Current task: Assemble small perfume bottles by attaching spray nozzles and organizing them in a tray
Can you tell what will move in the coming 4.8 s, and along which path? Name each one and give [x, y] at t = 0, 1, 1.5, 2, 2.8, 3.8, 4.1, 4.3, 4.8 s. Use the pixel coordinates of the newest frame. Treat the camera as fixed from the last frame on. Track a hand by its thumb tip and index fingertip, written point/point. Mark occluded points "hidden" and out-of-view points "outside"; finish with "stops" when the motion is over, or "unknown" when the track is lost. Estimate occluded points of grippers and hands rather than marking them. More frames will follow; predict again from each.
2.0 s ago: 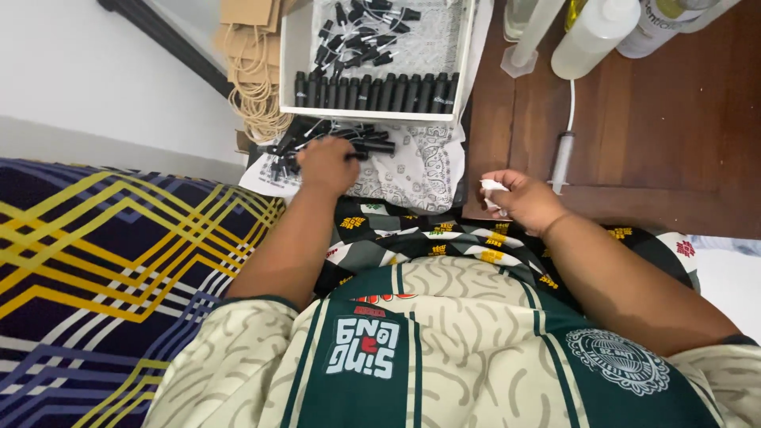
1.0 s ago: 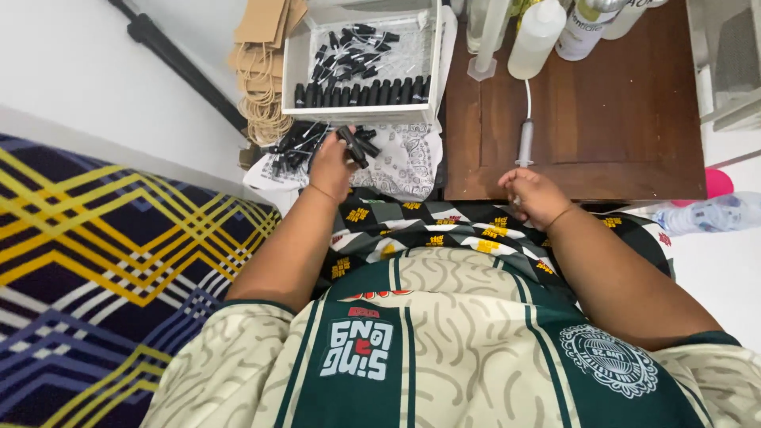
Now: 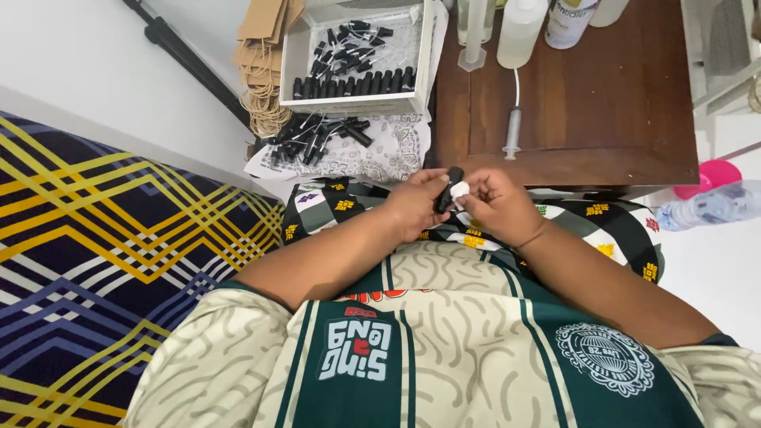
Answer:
crumpled white tissue: [459, 190] [468, 194] [481, 179] [477, 186] [483, 184] [478, 183] [467, 183] [465, 193] [495, 172]
small black perfume bottle: [449, 189] [458, 185] [460, 191] [462, 188] [463, 189] [461, 193] [454, 192] [457, 193] [403, 134]
left hand: [446, 178]/[445, 174] [454, 180]/[455, 173] [458, 185]/[458, 178] [461, 195]/[461, 178] [459, 196]/[463, 181] [463, 202]/[465, 192] [455, 198]/[451, 185] [456, 192]/[457, 188] [398, 141]/[388, 129]
right hand: [461, 200]/[462, 180] [467, 196]/[468, 191] [480, 182]/[479, 174] [477, 188]/[477, 182] [482, 186]/[483, 180] [477, 186]/[475, 178] [470, 186]/[466, 185] [467, 195]/[465, 190] [497, 170]/[497, 166]

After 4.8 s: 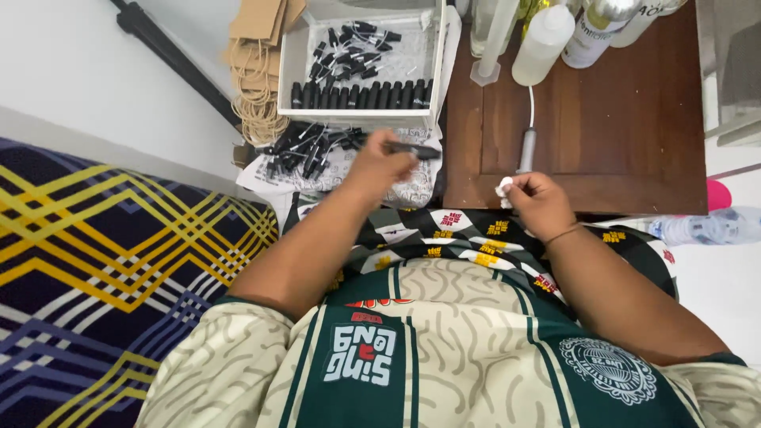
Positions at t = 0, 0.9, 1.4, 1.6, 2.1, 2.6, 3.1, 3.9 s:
crumpled white tissue: [504, 189] [478, 200] [482, 199] [484, 197] [490, 199] [517, 205] [518, 208] [499, 221]
small black perfume bottle: [415, 151] [360, 96] [353, 98] [344, 103] [341, 99] hidden hidden hidden
small black perfume bottle: [361, 146] [361, 146] [361, 146] [361, 146] [373, 147] [386, 147] [499, 214] [500, 207]
left hand: [412, 160]/[400, 146] [358, 100]/[352, 95] [357, 105]/[352, 108] [352, 97]/[346, 93] [375, 162]/[369, 146] [392, 168]/[381, 155] [496, 220]/[494, 212] [488, 208]/[492, 193]
right hand: [507, 187]/[507, 183] [479, 201]/[481, 196] [484, 201]/[484, 196] [485, 201]/[485, 195] [491, 202]/[492, 196] [518, 208]/[521, 199] [516, 215]/[518, 206] [501, 224]/[501, 217]

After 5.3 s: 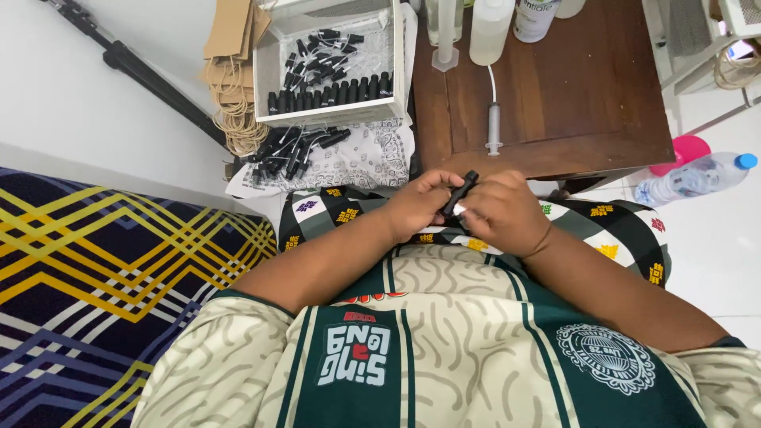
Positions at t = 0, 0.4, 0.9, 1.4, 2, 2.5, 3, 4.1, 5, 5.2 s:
crumpled white tissue: [459, 210] [455, 204] [464, 187] [471, 180] [463, 176] [454, 173] [456, 176] [461, 169] [443, 193] [452, 182]
small black perfume bottle: [460, 194] [451, 197] [415, 168] [317, 102] [322, 101] [320, 106] [315, 111] hidden hidden hidden
small black perfume bottle: [334, 138] [334, 138] [334, 138] [334, 138] [334, 138] [334, 138] [345, 141] [447, 179] [438, 190] [443, 185]
left hand: [449, 193]/[458, 186] [448, 208]/[449, 181] [407, 183]/[415, 155] [320, 106]/[305, 90] [330, 112]/[324, 100] [324, 97]/[317, 95] [346, 154]/[344, 142] [442, 169]/[452, 156] [441, 180]/[438, 171] [442, 183]/[444, 173]
right hand: [462, 209]/[464, 207] [457, 206]/[457, 201] [466, 190]/[463, 185] [468, 181]/[469, 174] [461, 177]/[461, 172] [452, 174]/[453, 169] [455, 179]/[454, 173] [465, 173]/[467, 174] [445, 201]/[445, 193] [458, 184]/[456, 176]

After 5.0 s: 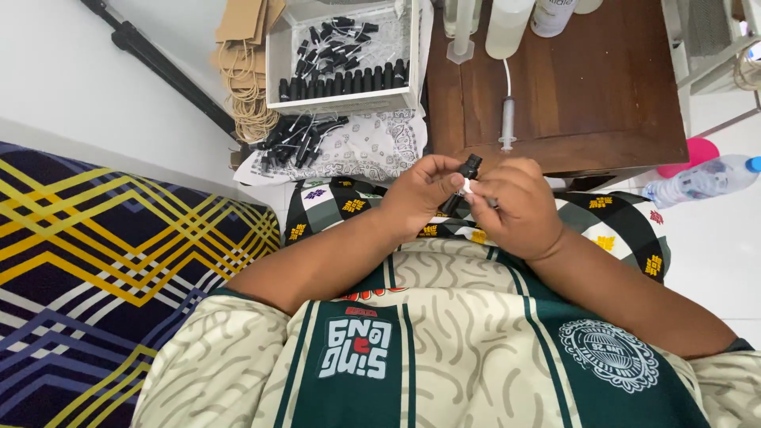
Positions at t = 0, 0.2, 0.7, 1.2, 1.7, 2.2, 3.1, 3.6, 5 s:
crumpled white tissue: [467, 187] [476, 176] [476, 162] [441, 190] [452, 174] [454, 186] [446, 177] [450, 179] [435, 168]
small black perfume bottle: [460, 184] [467, 179] [464, 178] [453, 173] [419, 166] [318, 94] [324, 98] hidden hidden
small black perfume bottle: hidden hidden hidden hidden hidden hidden hidden [316, 156] [432, 176]
left hand: [462, 175]/[459, 166] [465, 177]/[466, 167] [454, 178]/[459, 166] [438, 168]/[443, 159] [417, 168]/[413, 155] [323, 97]/[309, 89] [338, 95]/[321, 86] [322, 167]/[306, 160] [426, 165]/[435, 159]
right hand: [469, 195]/[469, 187] [482, 178]/[481, 170] [483, 162]/[481, 161] [446, 196]/[449, 192] [453, 175]/[450, 171] [456, 186]/[455, 184] [448, 177]/[447, 177] [451, 177]/[452, 176] [438, 172]/[437, 166]

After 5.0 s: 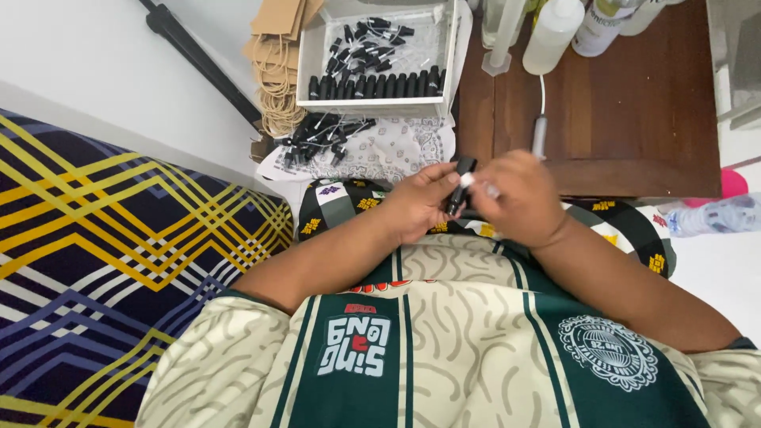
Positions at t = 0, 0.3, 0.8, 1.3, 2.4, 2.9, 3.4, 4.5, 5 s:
crumpled white tissue: [468, 181] [480, 171] [474, 176] [462, 192] [473, 189] [480, 191] [489, 191] [471, 217] [489, 199]
small black perfume bottle: [460, 187] [462, 195] [459, 198] [459, 191] [463, 192] [469, 191] [475, 196] [463, 190] [475, 210]
left hand: [457, 175]/[464, 170] [458, 183]/[462, 173] [458, 191]/[456, 179] [459, 202]/[462, 182] [458, 197]/[464, 179] [462, 193]/[468, 177] [467, 199]/[472, 185] [453, 197]/[452, 162] [477, 219]/[482, 179]
right hand: [471, 185]/[471, 179] [483, 175]/[483, 170] [478, 179]/[477, 174] [468, 194]/[469, 195] [477, 191]/[475, 189] [482, 194]/[480, 192] [491, 194]/[491, 192] [478, 218]/[480, 217] [494, 201]/[495, 196]

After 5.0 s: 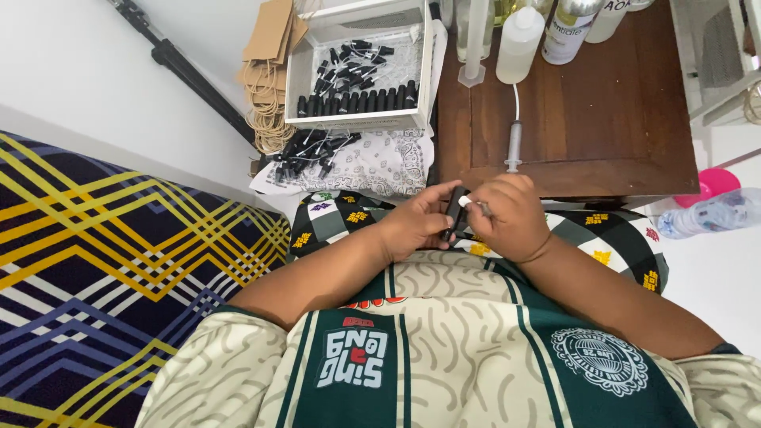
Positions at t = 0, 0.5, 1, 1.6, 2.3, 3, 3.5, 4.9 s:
crumpled white tissue: [465, 202] [467, 198] [452, 215] [471, 208] [457, 215] stops
left hand: [455, 221]/[459, 183] [457, 224]/[462, 192] [445, 207]/[449, 177] [453, 219]/[455, 188] [443, 205]/[452, 191] [448, 211]/[450, 190] [444, 208]/[452, 194] [443, 211]/[443, 185]
right hand: [470, 204]/[471, 199] [473, 200]/[471, 195] [458, 216]/[458, 214] [467, 206]/[467, 204] [462, 216]/[461, 212] [460, 214]/[459, 210] [458, 219]/[458, 217] [458, 219]/[458, 217]

